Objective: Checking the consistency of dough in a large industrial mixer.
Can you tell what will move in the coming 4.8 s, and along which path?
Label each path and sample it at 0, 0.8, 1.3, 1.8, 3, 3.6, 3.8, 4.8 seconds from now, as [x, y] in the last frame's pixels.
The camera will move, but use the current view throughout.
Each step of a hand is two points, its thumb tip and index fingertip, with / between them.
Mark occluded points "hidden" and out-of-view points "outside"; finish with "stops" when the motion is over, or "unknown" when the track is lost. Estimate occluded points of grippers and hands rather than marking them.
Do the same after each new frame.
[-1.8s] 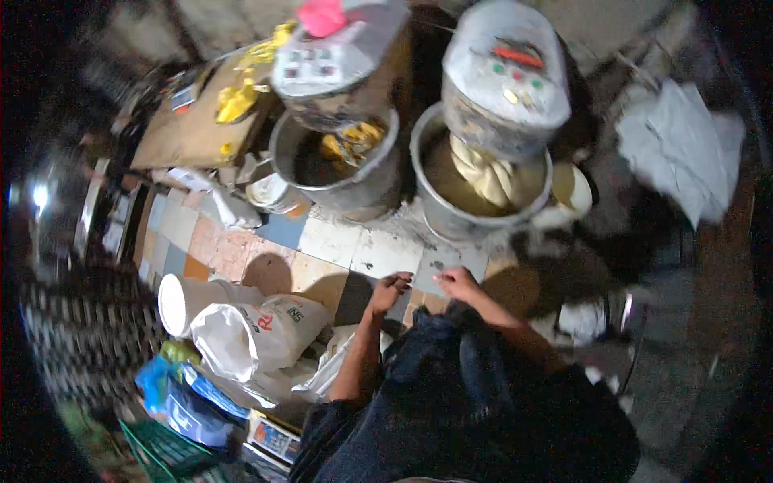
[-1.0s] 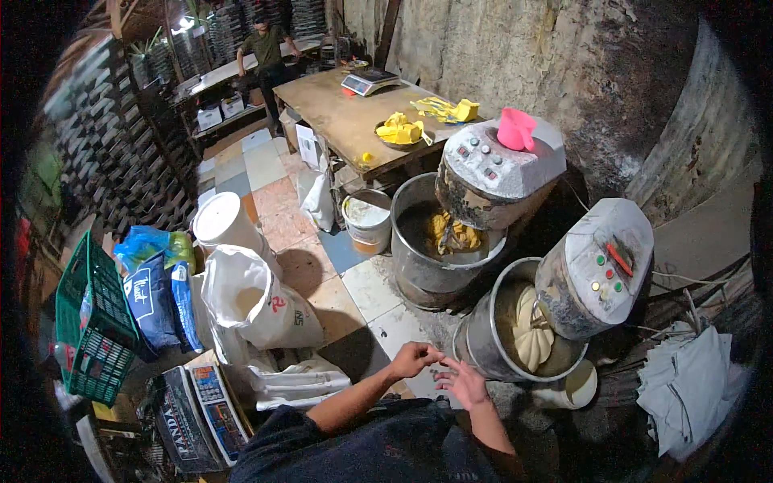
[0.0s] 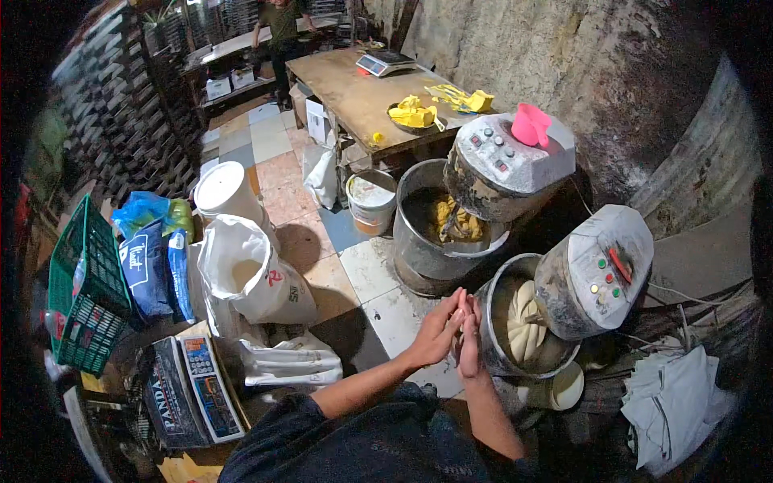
left hand: [460, 309]/[460, 289] [431, 353]/[441, 315] [456, 310]/[459, 270] [428, 305]/[465, 295] [431, 318]/[435, 299] [456, 340]/[497, 353] [482, 374]/[494, 325] [470, 302]/[491, 326]
right hand: [475, 314]/[468, 293] [443, 314]/[454, 283] [454, 326]/[425, 306] [423, 330]/[458, 295] [410, 359]/[416, 310] [489, 325]/[507, 304] [498, 316]/[488, 301] [484, 344]/[489, 335]

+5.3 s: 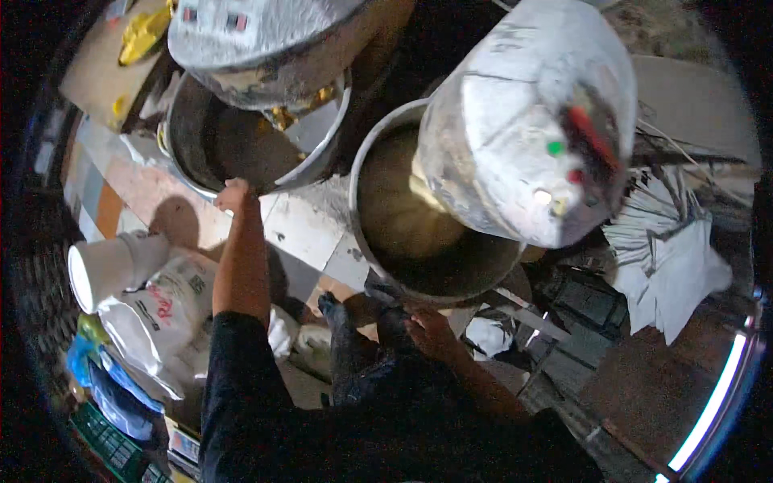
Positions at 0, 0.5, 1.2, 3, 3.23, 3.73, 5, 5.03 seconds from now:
left hand: [241, 178]/[227, 188] [233, 189]/[228, 193] [233, 176]/[225, 195] [234, 184]/[220, 196] [234, 183]/[225, 187] [244, 195]/[240, 195] [236, 174]/[222, 196] [234, 177]/[221, 198]
right hand: [413, 318]/[413, 306] [410, 229]/[417, 208] [408, 213]/[416, 192] [410, 227]/[421, 205] [404, 223]/[414, 203] [422, 232]/[430, 209] [419, 246]/[423, 224] [415, 250]/[419, 229]

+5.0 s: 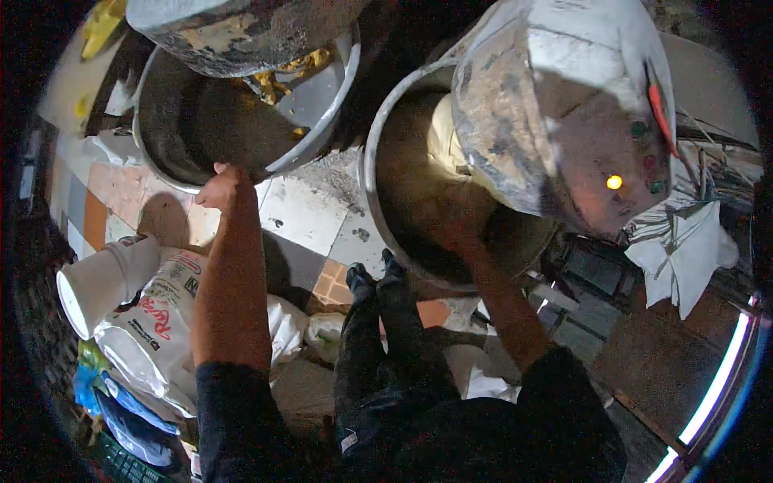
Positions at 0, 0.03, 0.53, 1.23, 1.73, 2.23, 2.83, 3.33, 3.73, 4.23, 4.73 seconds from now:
left hand: [225, 151]/[210, 179] [223, 154]/[209, 181] [259, 242]/[243, 225] [277, 293]/[283, 289] [341, 302]/[397, 293] [315, 363]/[396, 355] [302, 414]/[409, 405] [321, 412]/[416, 396] [294, 422]/[394, 403] [271, 435]/[367, 424] [297, 414]/[389, 400]
right hand: [443, 223]/[448, 199] [439, 228]/[443, 204] [461, 344]/[466, 334] [407, 305]/[404, 284] [390, 417]/[400, 383] [390, 459]/[384, 427] [379, 476]/[370, 459] [378, 473]/[368, 460] [381, 474]/[372, 460] outside/[363, 474] outside/[362, 473]

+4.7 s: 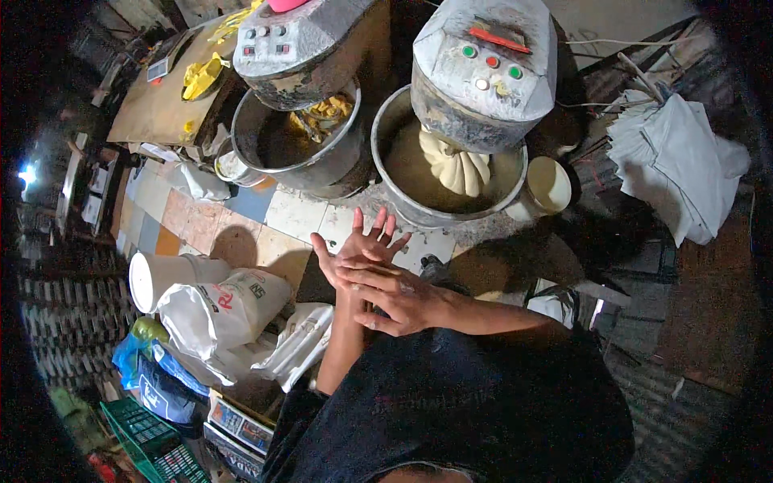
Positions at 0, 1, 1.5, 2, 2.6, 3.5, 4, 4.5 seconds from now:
left hand: [312, 236]/[363, 206] [312, 225]/[364, 202] [323, 219]/[377, 200] [318, 222]/[372, 201] [327, 218]/[381, 199] [349, 206]/[405, 180] [360, 196]/[413, 173] [347, 193]/[408, 159]
right hand: [360, 313]/[345, 278] [362, 314]/[346, 277] [361, 313]/[344, 274] [351, 318]/[339, 282] [361, 315]/[335, 270] [414, 304]/[386, 254] [440, 280]/[415, 232] [439, 277]/[417, 222]

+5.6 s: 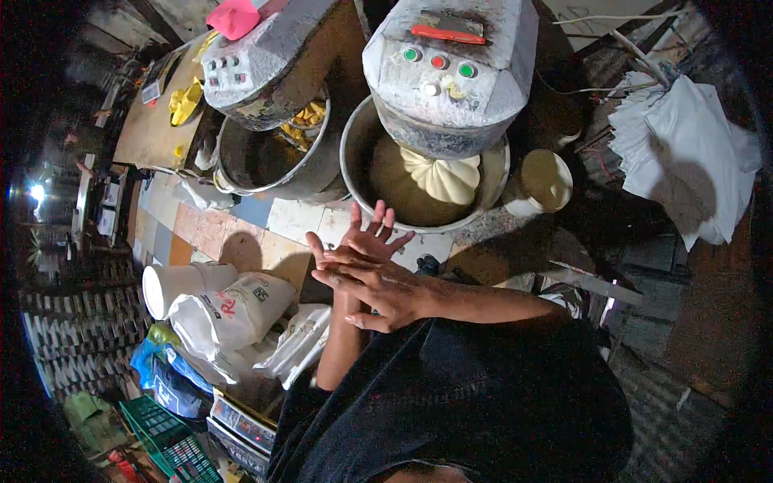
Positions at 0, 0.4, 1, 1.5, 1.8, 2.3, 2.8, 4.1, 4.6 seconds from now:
left hand: [306, 234]/[359, 201] [292, 243]/[342, 211] [279, 242]/[322, 215] [265, 266]/[285, 250] [244, 217]/[264, 196] [214, 197]/[232, 173] [201, 174]/[247, 145] [322, 172]/[322, 159] [330, 188]/[370, 183]
right hand: [354, 314]/[324, 274] [362, 323]/[334, 294] [343, 301]/[320, 277] [315, 280]/[303, 268] [276, 262]/[258, 239] [244, 240]/[231, 216] [221, 167]/[219, 139] [305, 193]/[317, 156] [333, 207]/[329, 188]

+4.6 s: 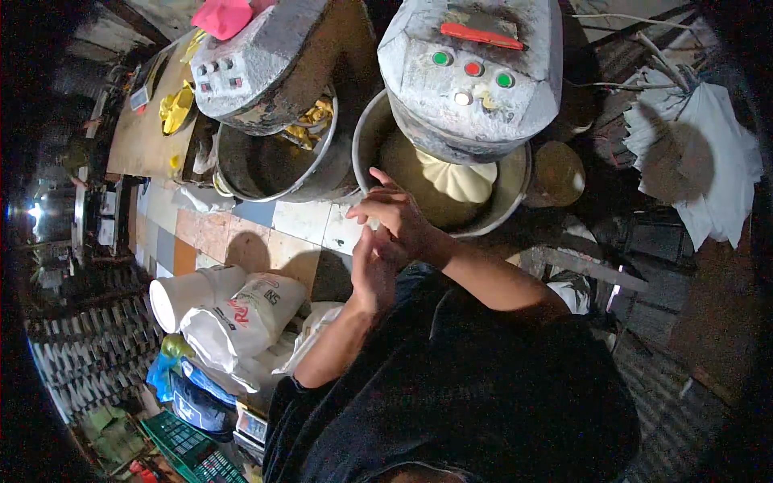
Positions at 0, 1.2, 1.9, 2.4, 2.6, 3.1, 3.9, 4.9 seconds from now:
pink plastic scoop: [222, 16] [222, 16] [222, 16] [222, 16] [222, 12] [207, 31] [338, 240] [374, 235]
left hand: [362, 223]/[402, 209] [361, 212]/[340, 183] [362, 314]/[348, 306] [322, 287]/[332, 291] [333, 309]/[340, 310] [332, 311]/[338, 310] [356, 300]/[356, 302] [359, 308]/[357, 308]
right hand: [367, 243]/[355, 213] [362, 218]/[347, 214] [409, 224]/[405, 226] outside [223, 1]/[240, 2] [224, 16]/[240, 29] [382, 250]/[389, 252] [417, 240]/[419, 239]

